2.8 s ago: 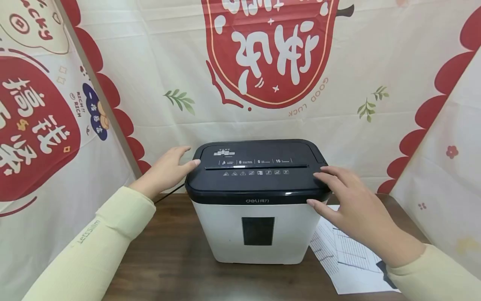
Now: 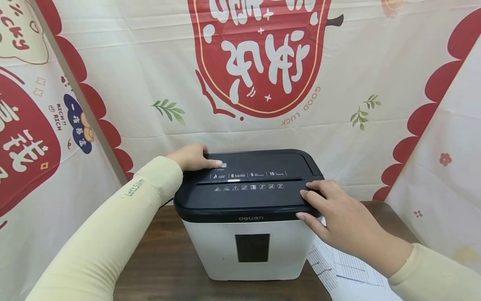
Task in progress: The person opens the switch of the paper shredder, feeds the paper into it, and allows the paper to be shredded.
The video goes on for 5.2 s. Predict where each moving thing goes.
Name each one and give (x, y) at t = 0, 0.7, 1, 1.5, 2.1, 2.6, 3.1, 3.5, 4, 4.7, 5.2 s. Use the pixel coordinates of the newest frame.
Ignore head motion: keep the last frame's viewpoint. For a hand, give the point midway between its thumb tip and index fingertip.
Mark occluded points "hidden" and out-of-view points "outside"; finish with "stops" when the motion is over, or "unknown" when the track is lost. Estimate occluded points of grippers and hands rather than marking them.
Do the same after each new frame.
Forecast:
left hand: (221, 161) (222, 160) (220, 154) (207, 148) (185, 156) (172, 176) (164, 197) (165, 213) (172, 232) (190, 255) (197, 268)
right hand: (305, 204) (309, 205) (309, 203) (318, 187) (334, 178) (347, 180) (357, 187) (362, 196) (368, 207) (372, 223) (382, 234)

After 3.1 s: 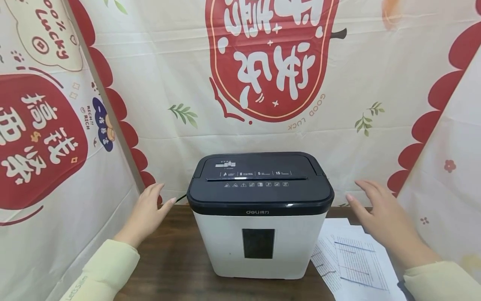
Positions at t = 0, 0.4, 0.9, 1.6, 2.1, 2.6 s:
left hand: (177, 192) (177, 207) (183, 225) (199, 248) (205, 260) (214, 274)
right hand: (358, 189) (364, 197) (370, 209) (374, 225) (384, 237) (394, 246)

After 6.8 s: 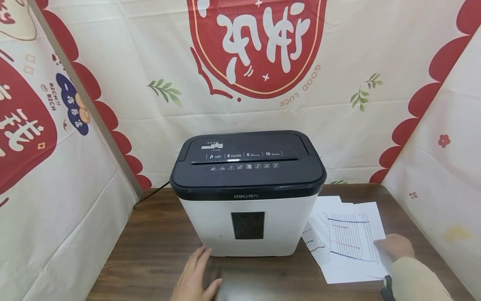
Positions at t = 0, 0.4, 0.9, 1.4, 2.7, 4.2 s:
printed sheet with blue and red lines: (352, 238) (357, 234) (359, 229) (363, 225) (389, 231) (339, 219)
left hand: (224, 265) (224, 265) (223, 263) (220, 254) (213, 233) (256, 198)
right hand: (389, 243) (391, 239) (392, 234) (397, 226) (433, 227) (380, 212)

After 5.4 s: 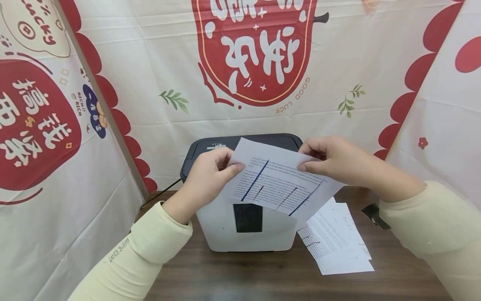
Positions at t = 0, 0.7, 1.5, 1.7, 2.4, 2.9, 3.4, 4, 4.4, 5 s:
printed sheet with blue and red lines: (280, 180) (264, 157) (252, 134) (250, 130) (244, 128) (242, 132) (241, 135) (243, 139) (242, 142) (243, 146)
left hand: (249, 168) (230, 145) (217, 128) (216, 127) (211, 129) (210, 132) (210, 137) (213, 142) (213, 146) (214, 150)
right hand: (305, 169) (312, 143) (304, 111) (300, 106) (285, 103) (282, 108) (280, 114) (282, 125) (282, 129) (282, 137)

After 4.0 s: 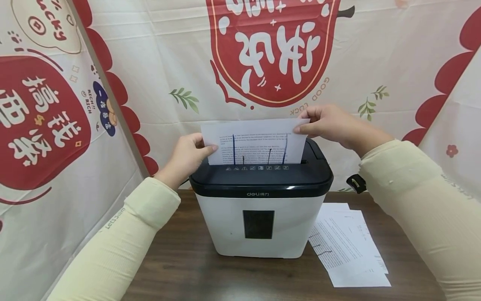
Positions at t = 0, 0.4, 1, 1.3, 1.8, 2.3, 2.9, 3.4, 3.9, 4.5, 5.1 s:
printed sheet with blue and red lines: (256, 143) (255, 145) (255, 150) (256, 155) (255, 161) hidden hidden hidden hidden hidden hidden
left hand: (224, 145) (224, 149) (225, 153) (224, 155) (223, 156) (221, 155) (214, 158) (210, 168) (211, 179) (214, 186) (214, 186)
right hand: (299, 129) (298, 134) (298, 142) (298, 147) (298, 153) (303, 146) (318, 141) (333, 147) (349, 158) (359, 178) (356, 199)

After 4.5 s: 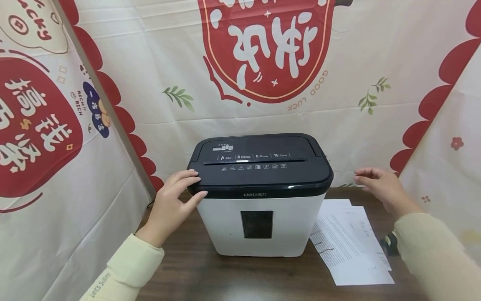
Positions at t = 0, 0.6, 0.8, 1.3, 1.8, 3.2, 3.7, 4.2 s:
right hand: (360, 175) (358, 195) (358, 201) (356, 213) (352, 221) (350, 228) (352, 226) unknown

